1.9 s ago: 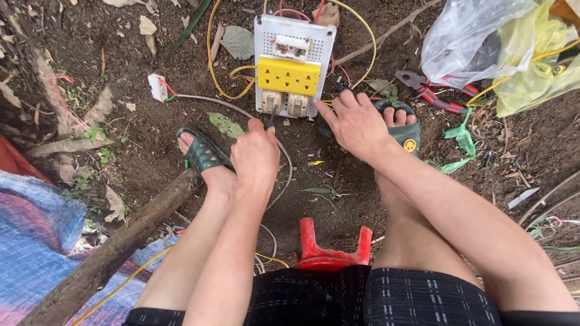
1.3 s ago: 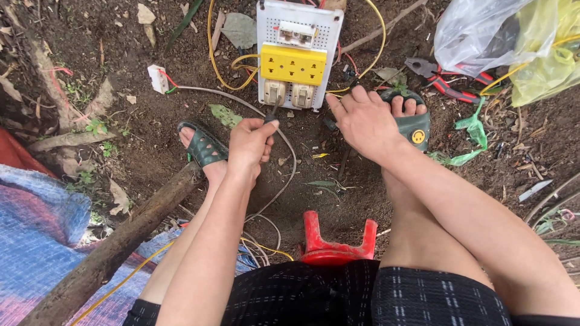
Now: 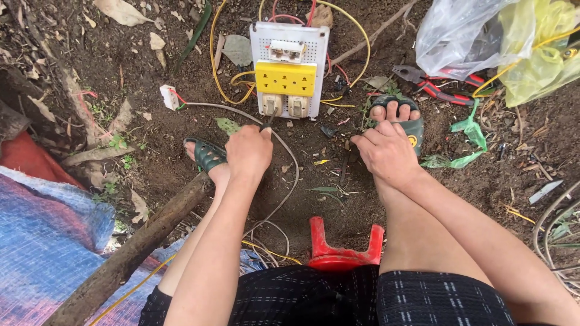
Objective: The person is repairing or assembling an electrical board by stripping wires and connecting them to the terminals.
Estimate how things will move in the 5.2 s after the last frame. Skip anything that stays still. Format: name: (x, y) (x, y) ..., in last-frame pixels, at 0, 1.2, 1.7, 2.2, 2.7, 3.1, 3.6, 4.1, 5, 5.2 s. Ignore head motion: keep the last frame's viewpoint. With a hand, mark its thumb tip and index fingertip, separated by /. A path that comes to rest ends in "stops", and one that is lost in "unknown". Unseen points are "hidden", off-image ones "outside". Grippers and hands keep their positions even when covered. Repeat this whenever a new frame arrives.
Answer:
black-handled screwdriver: (266, 128) (268, 126) (270, 135) (267, 128) (268, 122) (271, 136) (269, 123) (267, 119) (345, 153) (367, 149)
left hand: (265, 128)/(260, 136) (271, 126)/(267, 137) (269, 123)/(280, 134) (269, 136)/(257, 134) (266, 119)/(261, 134) (269, 124)/(280, 138) (271, 135)/(265, 135) (270, 119)/(260, 130) (334, 173)/(333, 154) (298, 147)/(288, 127)
right hand: (359, 142)/(356, 139) (360, 141)/(357, 139) (361, 140)/(358, 139) (359, 141)/(358, 142) (358, 141)/(358, 141) (360, 140)/(359, 141) (360, 140)/(357, 140) (360, 140)/(357, 139) (332, 158)/(327, 141) (351, 148)/(346, 138)

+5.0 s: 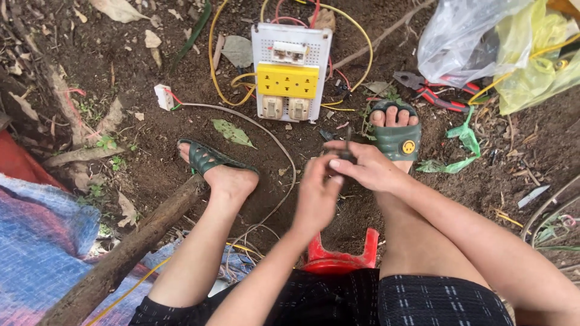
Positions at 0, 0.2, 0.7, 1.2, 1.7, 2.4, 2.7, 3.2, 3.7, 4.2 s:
white electrical board with yellow socket: (289, 72) (289, 72) (289, 72) (299, 78) (309, 71) (305, 75) (308, 76) (308, 76) stops
black-handled screwdriver: (345, 156) (366, 152) (371, 149) (395, 148) (370, 135) (348, 138) stops
left hand: (335, 176)/(334, 156) (299, 149)/(289, 129) (268, 96)/(257, 93) (288, 111)/(278, 101) (321, 127)/(300, 92) (314, 130)/(288, 90) (314, 130)/(288, 90) (314, 131)/(288, 91) stops
right hand: (333, 160)/(327, 143) (351, 150)/(345, 140) (364, 153)/(357, 137) (386, 160)/(381, 139) (371, 152)/(366, 126) (345, 148)/(345, 131) (346, 145)/(345, 132) stops

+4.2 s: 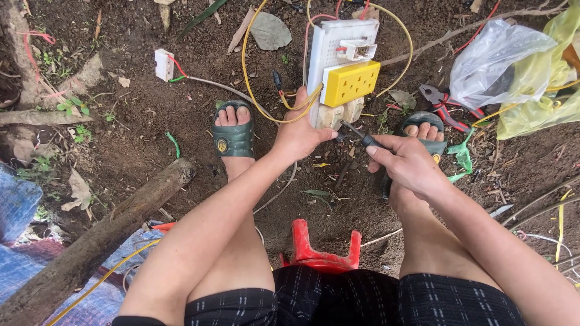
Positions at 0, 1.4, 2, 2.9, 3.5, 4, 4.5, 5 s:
left hand: (331, 134)/(311, 90) (330, 133)/(314, 88) (329, 132)/(313, 89) (333, 134)/(311, 91) (331, 133)/(314, 90) (330, 131)/(312, 90) (337, 119)/(310, 87) (339, 117)/(313, 85)
right hand: (370, 147)/(362, 140) (374, 141)/(368, 123) (368, 141)/(373, 129) (366, 149)/(357, 150) (370, 146)/(367, 126) (366, 145)/(365, 127) (367, 141)/(358, 152) (371, 139)/(364, 133)

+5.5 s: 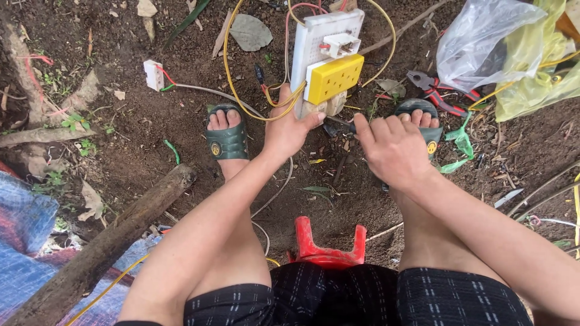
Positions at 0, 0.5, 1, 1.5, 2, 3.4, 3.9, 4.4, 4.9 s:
white electrical board with yellow socket: (326, 68) (323, 68) (321, 67) (322, 66) (320, 67) (313, 71) stops
black-handled screwdriver: (353, 128) (356, 127) (357, 112) (342, 112) (346, 110) (496, 42) (487, 59) (464, 81) (423, 108)
clear plastic bag: (486, 44) (486, 44) (486, 44) (486, 44) (486, 44) (468, 45) (472, 41) (479, 46) (479, 46)
left hand: (324, 113)/(299, 87) (325, 109)/(299, 84) (325, 106)/(304, 89) (325, 105)/(307, 92) (326, 104)/(305, 90) (314, 108)/(307, 88) (313, 108)/(307, 87) (314, 108)/(298, 89) (317, 124)/(297, 89)
right hand: (361, 133)/(361, 118) (361, 133)/(369, 124) (346, 116)/(347, 117) (339, 117)/(340, 113) (338, 116)/(343, 116) (486, 44)/(492, 52) (478, 63)/(492, 48) (459, 87)/(467, 71) (413, 116)/(417, 91)

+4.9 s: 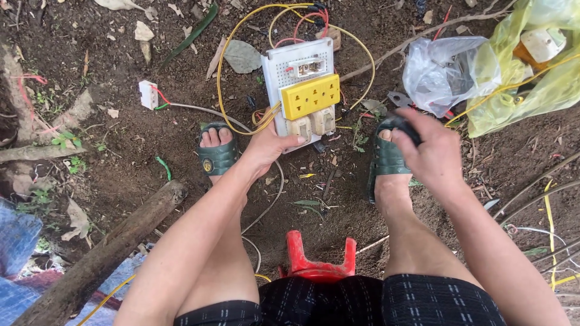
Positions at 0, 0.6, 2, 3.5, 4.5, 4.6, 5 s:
white electrical board with yellow socket: (302, 93) (303, 93) (307, 92) (314, 93) stops
black-handled screwdriver: (403, 127) (340, 150) (331, 150) (331, 150) (334, 155) (335, 150) (340, 151)
right hand: (395, 134)/(397, 111) (345, 159)/(339, 140) (334, 159)/(332, 143) (341, 161)/(340, 144) (344, 152)/(333, 152) (340, 156)/(335, 147) (350, 148)/(338, 144)

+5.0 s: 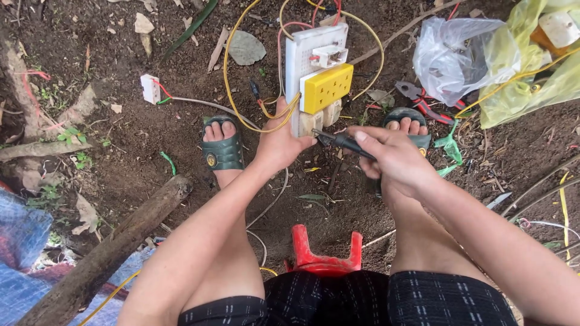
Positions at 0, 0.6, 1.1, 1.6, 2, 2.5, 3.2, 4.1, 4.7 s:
black-handled screwdriver: (345, 142) (340, 144) (335, 139) (334, 136) (340, 138) (335, 139) (338, 140) (329, 139) (333, 138)
right hand: (355, 139)/(343, 135) (348, 148)/(341, 137) (349, 149)/(341, 126) (341, 145)/(343, 137) (349, 137)/(340, 135) (345, 142)/(340, 132) (347, 136)/(340, 135) (340, 147)/(334, 134) (340, 145)/(343, 132)

